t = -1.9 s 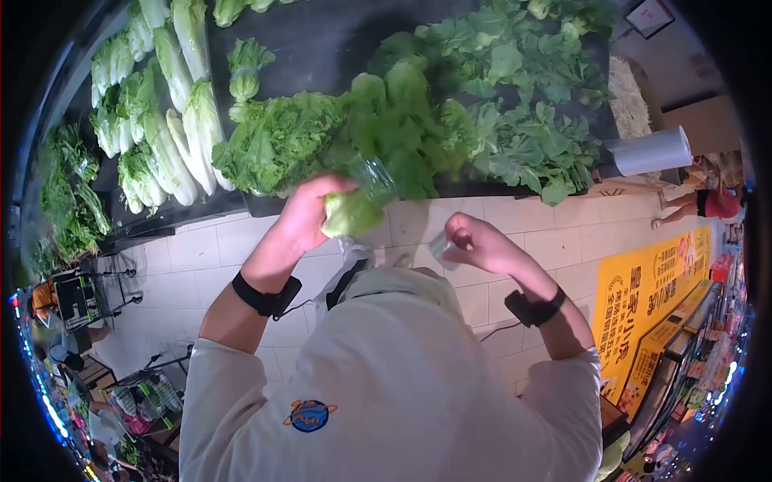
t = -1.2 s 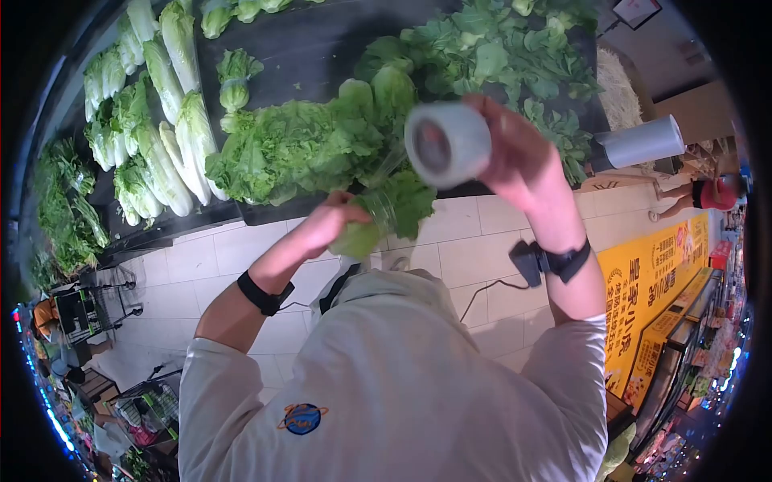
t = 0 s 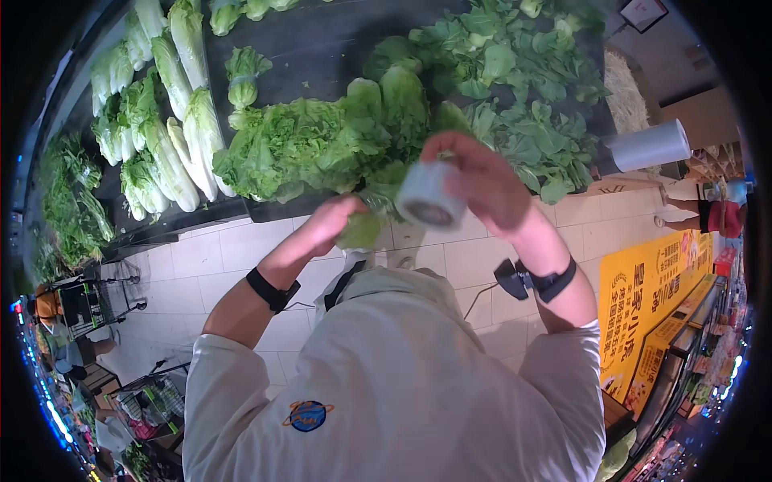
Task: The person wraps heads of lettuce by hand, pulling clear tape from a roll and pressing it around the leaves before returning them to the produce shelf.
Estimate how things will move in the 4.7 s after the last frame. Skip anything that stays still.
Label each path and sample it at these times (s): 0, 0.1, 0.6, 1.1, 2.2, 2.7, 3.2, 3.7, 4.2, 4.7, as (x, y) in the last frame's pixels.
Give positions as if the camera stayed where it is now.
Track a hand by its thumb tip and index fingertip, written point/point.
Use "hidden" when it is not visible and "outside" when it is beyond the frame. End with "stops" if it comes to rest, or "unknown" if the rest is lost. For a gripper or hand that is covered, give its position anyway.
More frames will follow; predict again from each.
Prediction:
roll of clear tape: (432, 195) (436, 228) (430, 213) (397, 186) hidden hidden (451, 256) (443, 266) (441, 235) (436, 226)
leafy head of lettuce: (374, 211) (364, 192) (381, 199) (414, 239) (404, 250) (291, 117) (286, 63) (281, 76) stops
left hand: (363, 210)/(372, 209) (344, 192)/(359, 197) (353, 199)/(387, 207) (395, 246)/(408, 225) (354, 233)/(359, 189) (295, 129)/(267, 107) (263, 74)/(280, 51) (276, 57)/(294, 58) (221, 132)/(238, 112) (236, 126)/(242, 108)
right hand: (444, 182)/(425, 155) (443, 230)/(423, 203) (424, 216)/(420, 204) (399, 205)/(384, 182) (443, 221)/(441, 221) (466, 228)/(465, 226) (456, 241)/(455, 242) (452, 254)/(453, 254) (448, 221)/(449, 222) (442, 212)/(441, 213)

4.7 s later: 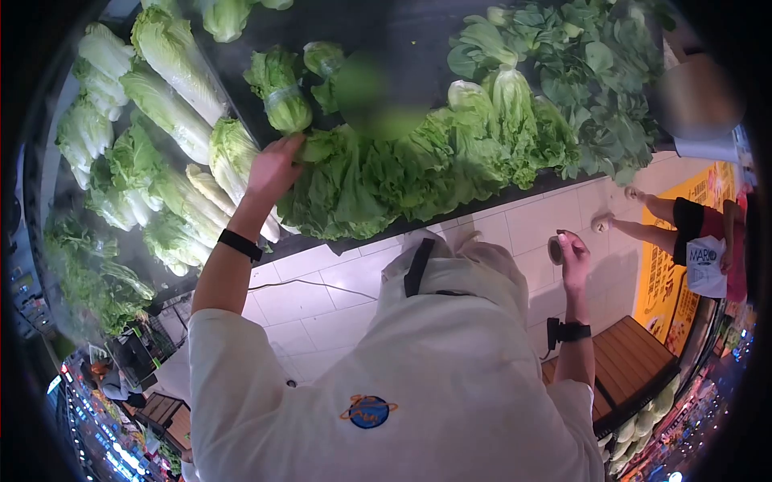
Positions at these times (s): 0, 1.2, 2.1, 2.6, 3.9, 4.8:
roll of clear tape: (557, 249) (614, 252) (624, 283) (609, 275) (611, 243) (594, 253)
small slender head of lettuce: (320, 157) (555, 267) (591, 246) (571, 251) (567, 297) (563, 311)
left hand: (299, 162)/(301, 137) (560, 266)/(573, 217) (610, 291)/(607, 258) (593, 289)/(587, 266) (585, 325)/(582, 272) (588, 321)/(588, 277)
right hand: (563, 236)/(559, 233) (587, 263)/(607, 238) (600, 303)/(642, 251) (586, 292)/(624, 242) (588, 269)/(637, 224) (577, 280)/(613, 238)

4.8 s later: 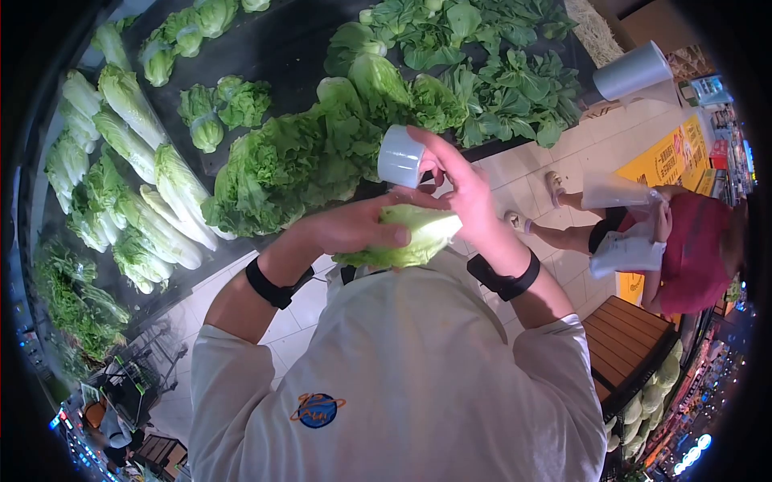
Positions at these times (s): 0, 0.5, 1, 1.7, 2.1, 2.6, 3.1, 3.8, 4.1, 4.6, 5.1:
roll of clear tape: (401, 157) (407, 154) (442, 185) (406, 183) (388, 132) (434, 232) (365, 116) (365, 92) (413, 186) (406, 197) (372, 191)
small slender head of lettuce: (404, 235) (405, 229) (375, 210) (405, 230) (382, 234) (300, 177) (358, 235) (344, 230) (328, 208) (338, 217) (368, 266)
left hand: (413, 229)/(433, 196) (410, 226)/(422, 215) (396, 189)/(395, 208) (400, 221)/(416, 223) (405, 213)/(402, 221) (296, 162)/(333, 166) (388, 221)/(398, 216) (374, 218)/(371, 219) (345, 190)/(356, 204) (366, 225)/(364, 234) (388, 253)/(400, 236)
right hand: (405, 196)/(410, 131) (407, 193)/(420, 127) (484, 176)/(444, 138) (405, 203)/(401, 172) (416, 158)/(387, 102) (424, 234)/(423, 218) (378, 132)/(388, 111) (399, 100)/(394, 82) (460, 136)/(434, 115) (391, 208)/(381, 195) (379, 212)/(368, 209)

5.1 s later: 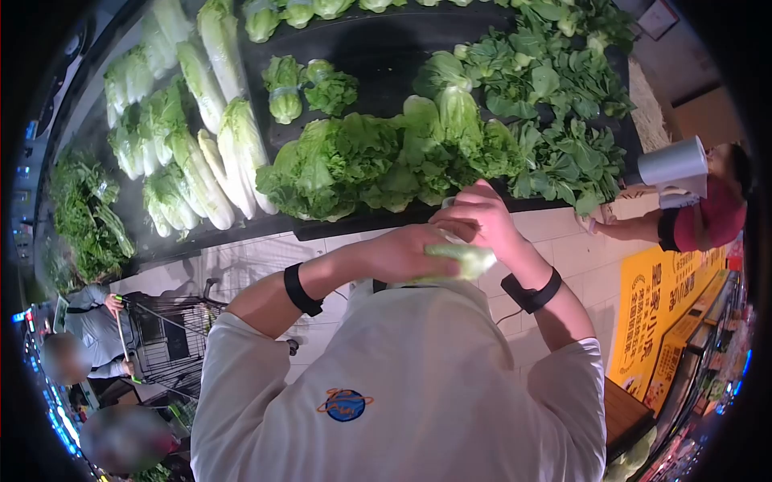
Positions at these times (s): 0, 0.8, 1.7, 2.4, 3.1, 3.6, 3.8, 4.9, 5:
roll of clear tape: (450, 205) (485, 219) (493, 244) (495, 221) (563, 228) (575, 235) (579, 233) (580, 244) (580, 246)
small slender head of lettuce: (452, 261) (370, 141) (298, 75) stops
head of bok choy: (443, 72) (443, 72) (443, 72) (443, 72) (459, 79) (519, 6) outside outside outside
loose green leaf: hidden hidden hidden hidden hidden hidden hidden (504, 27) (518, 12)
left hand: (456, 261)/(465, 250) (364, 139)/(371, 120) (295, 83)/(311, 78) (427, 130)/(432, 111) (445, 76)/(463, 67) (510, 1)/(522, 6) outside (513, 16)/(507, 17) outside/(522, 1)
right hand: (451, 225)/(442, 220) (474, 201)/(474, 205) (498, 226)/(498, 227) (503, 207)/(495, 204) (568, 216)/(561, 214) (581, 223)/(575, 223) (586, 221)/(579, 221) (586, 232)/(581, 231) (587, 235)/(582, 234)

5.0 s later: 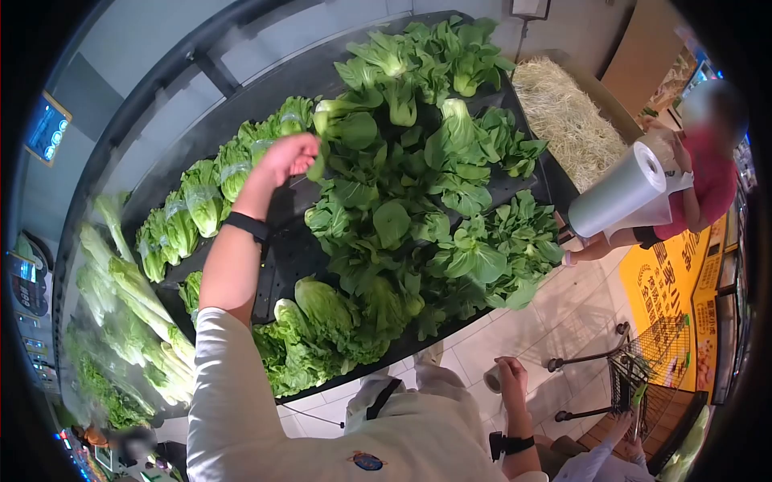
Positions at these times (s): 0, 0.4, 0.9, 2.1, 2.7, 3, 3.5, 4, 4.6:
roll of clear tape: (495, 378) (496, 379) (445, 354) (433, 360) (450, 366) (463, 366) (439, 364) (386, 390) hidden
large head of lettuce: (324, 310) (324, 310) (324, 310) (324, 310) (324, 310) (329, 310) (294, 303) (334, 394) (302, 396)
loose green leaf: (317, 164) (340, 92) hidden hidden hidden hidden hidden hidden hidden
left hand: (314, 140)/(317, 144) (321, 87)/(327, 90) (286, 327)/(277, 310) (283, 339)/(288, 320) (327, 285)/(293, 290) (328, 284)/(299, 283) (241, 285)/(250, 274) (312, 371)/(309, 348) (311, 439)/(307, 404)
right hand: (502, 362)/(497, 362) (504, 362)/(500, 361) (447, 343)/(441, 330) (436, 348)/(429, 338) (452, 356)/(446, 348) (466, 356)/(460, 346) (448, 357)/(435, 341) (370, 399)/(365, 369) (310, 430)/(311, 405)

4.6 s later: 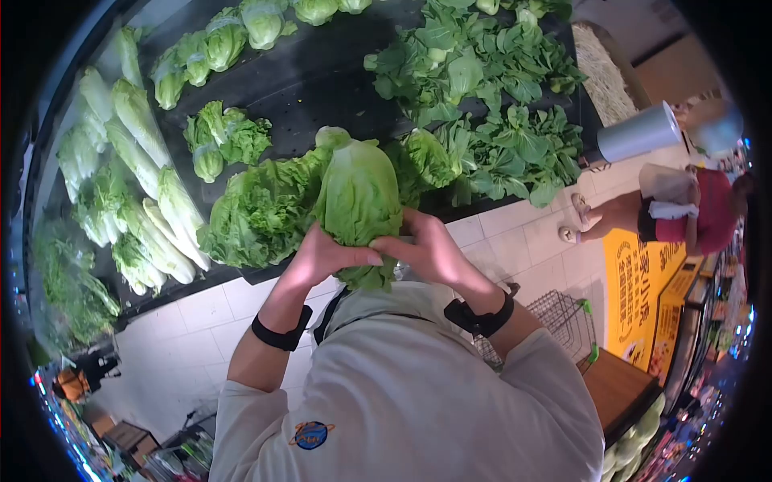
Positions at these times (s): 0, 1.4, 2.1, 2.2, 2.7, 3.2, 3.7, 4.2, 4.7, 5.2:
roll of clear tape: hidden (343, 276) hidden hidden hidden (301, 297) (309, 312) (330, 280) (356, 240) (354, 252)
large head of lettuce: (361, 207) (273, 269) (276, 268) (268, 263) (241, 274) (230, 286) (221, 296) (230, 281) (298, 260) (312, 259)
left hand: (379, 257)/(374, 210) (257, 318)/(302, 262) (275, 317)/(269, 269) (268, 312)/(262, 262) (249, 321)/(240, 278) (227, 330)/(245, 266) (208, 344)/(248, 270) (217, 321)/(246, 256) (304, 281)/(320, 256) (314, 275)/(332, 255)
right hand: (377, 244)/(376, 215) (358, 284)/(358, 252) (305, 258)/(308, 256) (303, 255)/(304, 255) (295, 217)/(296, 224) (378, 211)/(372, 208) (342, 300)/(320, 294) (335, 319)/(344, 287) (351, 257)/(363, 274) (355, 266)/(344, 263)

